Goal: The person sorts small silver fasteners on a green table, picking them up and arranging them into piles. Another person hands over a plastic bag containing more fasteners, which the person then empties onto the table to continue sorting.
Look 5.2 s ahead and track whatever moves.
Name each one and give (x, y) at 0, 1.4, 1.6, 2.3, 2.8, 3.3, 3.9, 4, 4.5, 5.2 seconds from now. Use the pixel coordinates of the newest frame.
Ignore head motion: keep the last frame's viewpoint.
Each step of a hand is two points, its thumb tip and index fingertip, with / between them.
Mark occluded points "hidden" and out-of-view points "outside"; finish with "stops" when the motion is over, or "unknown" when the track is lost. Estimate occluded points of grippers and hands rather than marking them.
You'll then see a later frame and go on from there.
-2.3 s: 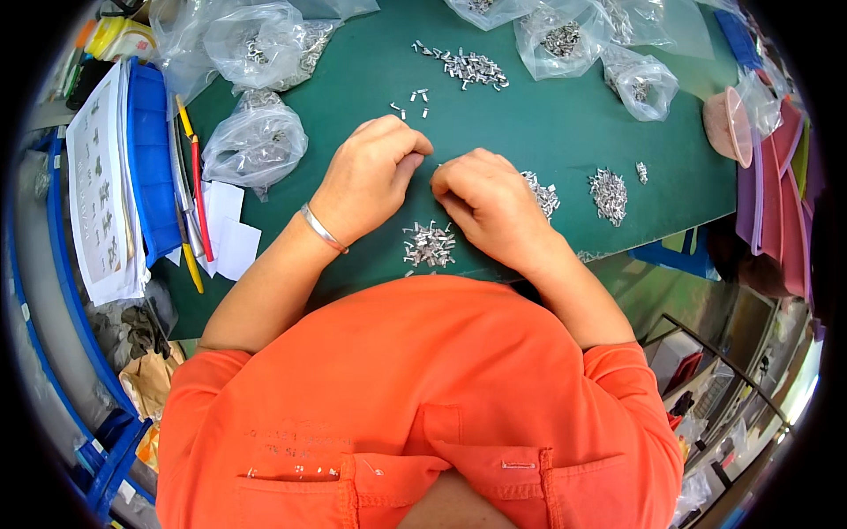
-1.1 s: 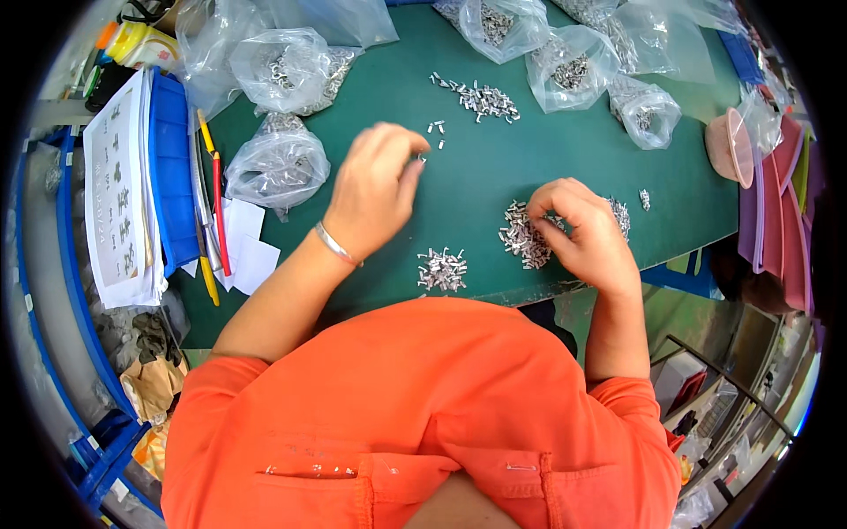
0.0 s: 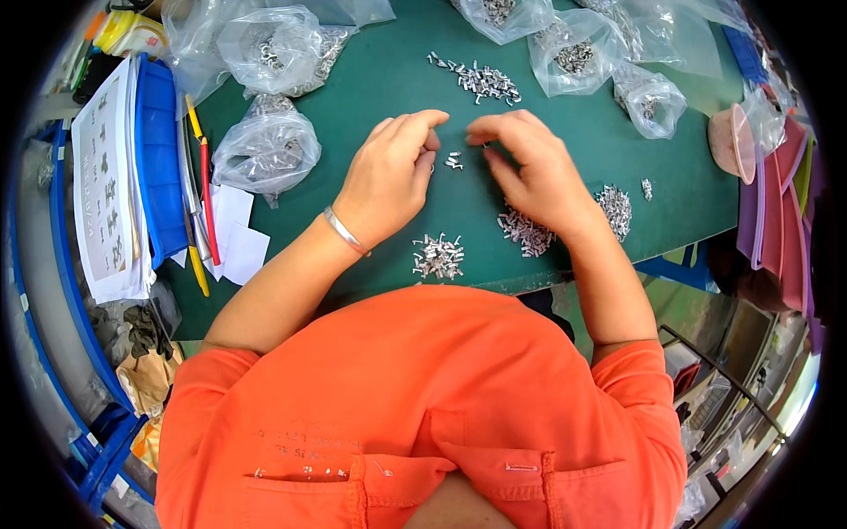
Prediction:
left hand: (425, 153)/(446, 116) (449, 154)/(453, 148) (442, 151)/(448, 144) (448, 154)/(451, 148) (428, 181)/(432, 159) (426, 210)/(432, 205) (411, 157)/(411, 147) (412, 158)/(414, 143) (432, 170)/(434, 143) (411, 163)/(410, 145)
right hand: (491, 156)/(471, 137) (487, 188)/(482, 180) (502, 149)/(498, 140) (465, 236)/(459, 230) (467, 225)/(459, 219) (468, 156)/(466, 151) (496, 146)/(499, 137) (495, 148)/(497, 138) (524, 167)/(528, 158) (462, 172)/(454, 168)

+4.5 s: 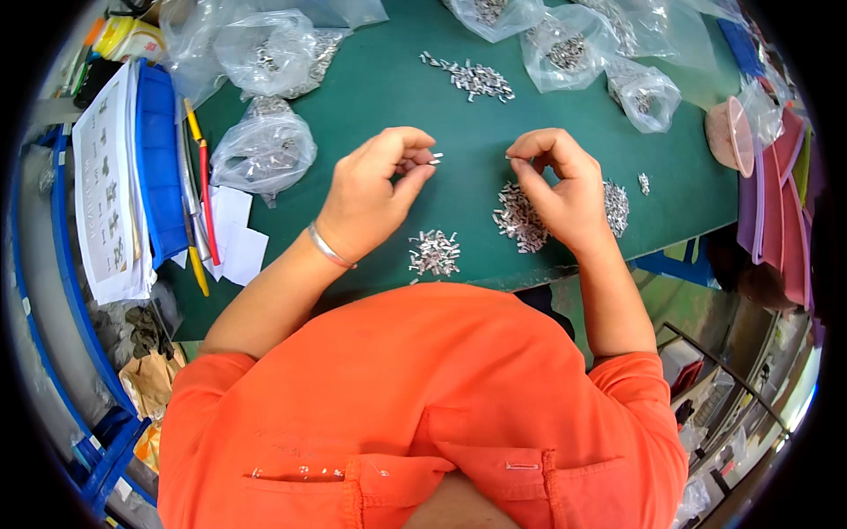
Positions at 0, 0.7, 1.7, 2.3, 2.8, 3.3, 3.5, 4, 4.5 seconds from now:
left hand: (425, 167)/(426, 141) (404, 160)/(403, 143) (399, 162)/(401, 150) (422, 187)/(426, 169) (425, 198)/(431, 182) (424, 203)/(429, 197) unknown
right hand: (517, 162)/(521, 153) (455, 169)/(446, 164) (449, 169)/(443, 162) (513, 205)/(511, 198) (506, 189)/(502, 178) (505, 212)/(504, 213) (506, 196)/(506, 190) (503, 183)/(503, 176) (627, 202)/(627, 195)

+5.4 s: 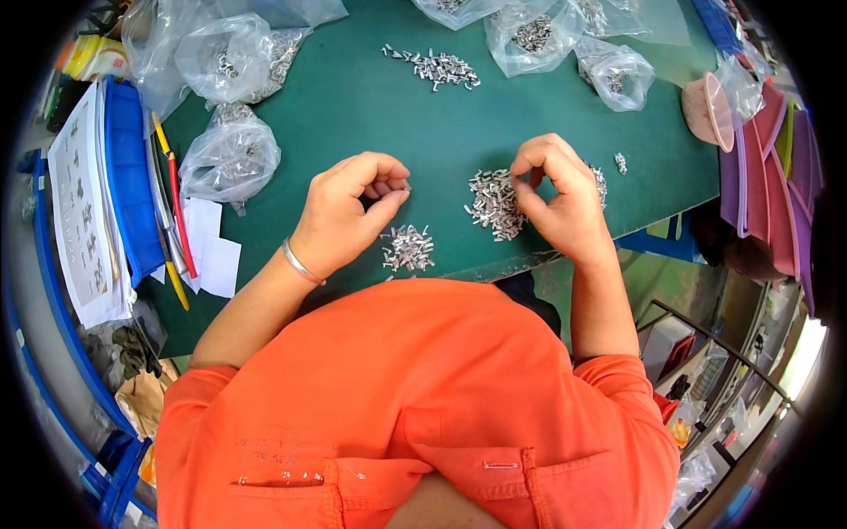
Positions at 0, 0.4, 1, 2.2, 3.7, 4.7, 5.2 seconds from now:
loose pile of small silver fasteners: (443, 69) (443, 69) (431, 62) (391, 123) (362, 110) stops
small silver fastener: (408, 189) (425, 199) hidden hidden hidden hidden hidden
left hand: (399, 192)/(400, 180) (415, 201)/(409, 169) (397, 143)/(407, 126) (374, 145)/(375, 138) (383, 147)/(381, 141) (369, 156)/(372, 146) (389, 153)/(389, 143)
right hand: (523, 183)/(519, 171) (470, 200)/(473, 187) (482, 106)/(445, 60) (419, 112)/(407, 105) (436, 124)/(429, 120) (405, 144)/(398, 138) (433, 140)/(417, 132)

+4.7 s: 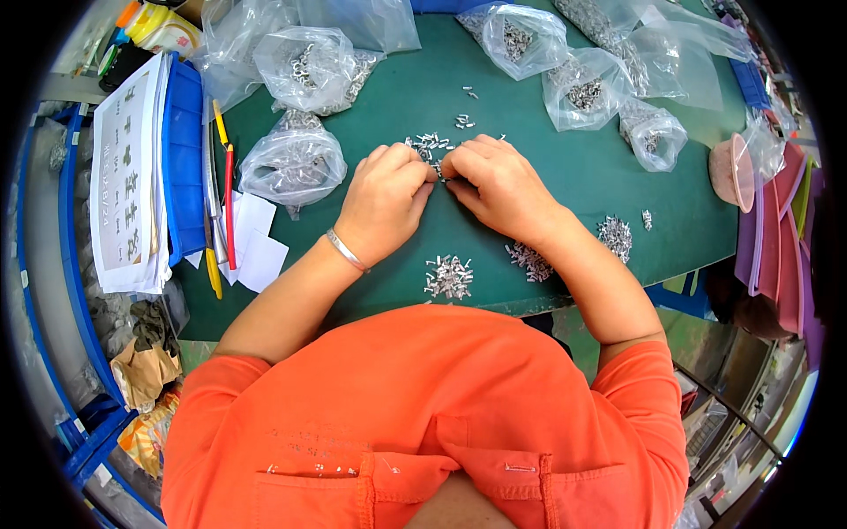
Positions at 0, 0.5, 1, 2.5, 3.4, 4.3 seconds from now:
left hand: (424, 185)/(428, 177) (442, 186)/(444, 177) (453, 212)/(444, 208) (418, 180)/(420, 169) (443, 161)/(444, 152) (447, 148)/(445, 145)
right hand: (458, 180)/(454, 173) (485, 181)/(473, 171) (464, 219)/(468, 211) (480, 218)/(474, 207) (481, 147)/(480, 145) (486, 148)/(480, 137)

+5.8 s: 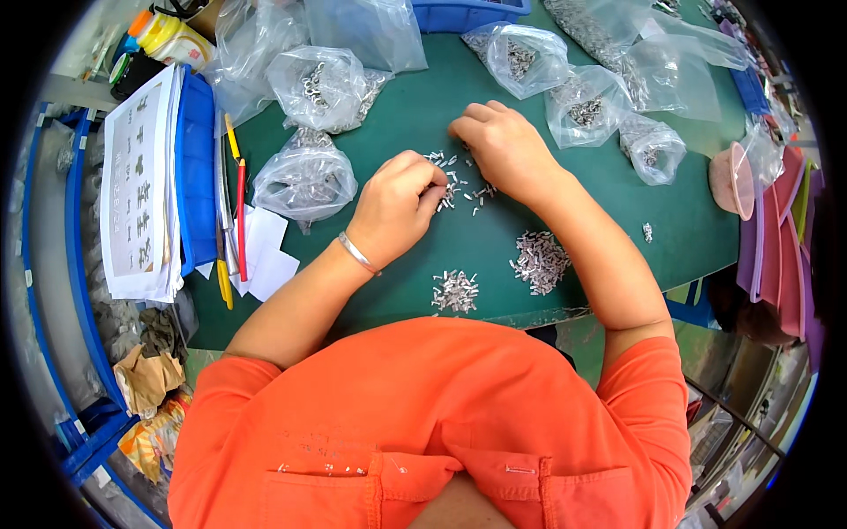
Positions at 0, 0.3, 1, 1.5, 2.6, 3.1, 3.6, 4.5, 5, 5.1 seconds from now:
left hand: (439, 187)/(440, 181) (447, 184)/(445, 171) (467, 203)/(461, 190) (389, 125)/(383, 126) (432, 176)/(437, 170) (466, 167)/(466, 164) (477, 194)/(483, 188) (452, 203)/(460, 197) stops
right hand: (477, 143)/(468, 137) (480, 145)/(479, 141) (476, 188)/(475, 182) (512, 195)/(509, 187) (487, 148)/(480, 140) (505, 178)/(502, 171) (508, 201)/(500, 193) (503, 213)/(491, 202) (496, 205)/(493, 197) (509, 202)/(506, 193)

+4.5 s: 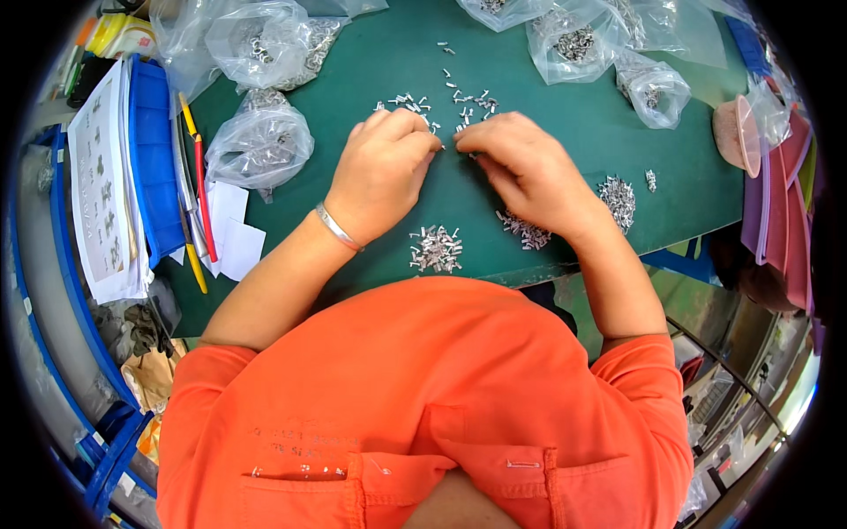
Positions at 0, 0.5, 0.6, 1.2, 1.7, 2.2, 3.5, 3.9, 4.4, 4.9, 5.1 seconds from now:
left hand: (425, 151)/(433, 143) (434, 152)/(440, 145) (428, 150)/(436, 142) (392, 149)/(399, 143) (393, 155)/(399, 148) (387, 154)/(391, 148) (386, 155)/(390, 147) (387, 155)/(391, 147) (389, 154)/(391, 146) (447, 152)/(442, 146) (400, 113)/(404, 102)
right hand: (485, 158)/(469, 146) (476, 149)/(472, 141) (491, 145)/(487, 135) (469, 151)/(468, 144) (471, 157)/(470, 148) (558, 194)/(556, 183) (550, 181)/(548, 171) (518, 133)/(517, 122) (511, 130)/(512, 118) (460, 158)/(468, 145) (436, 103)/(434, 98)

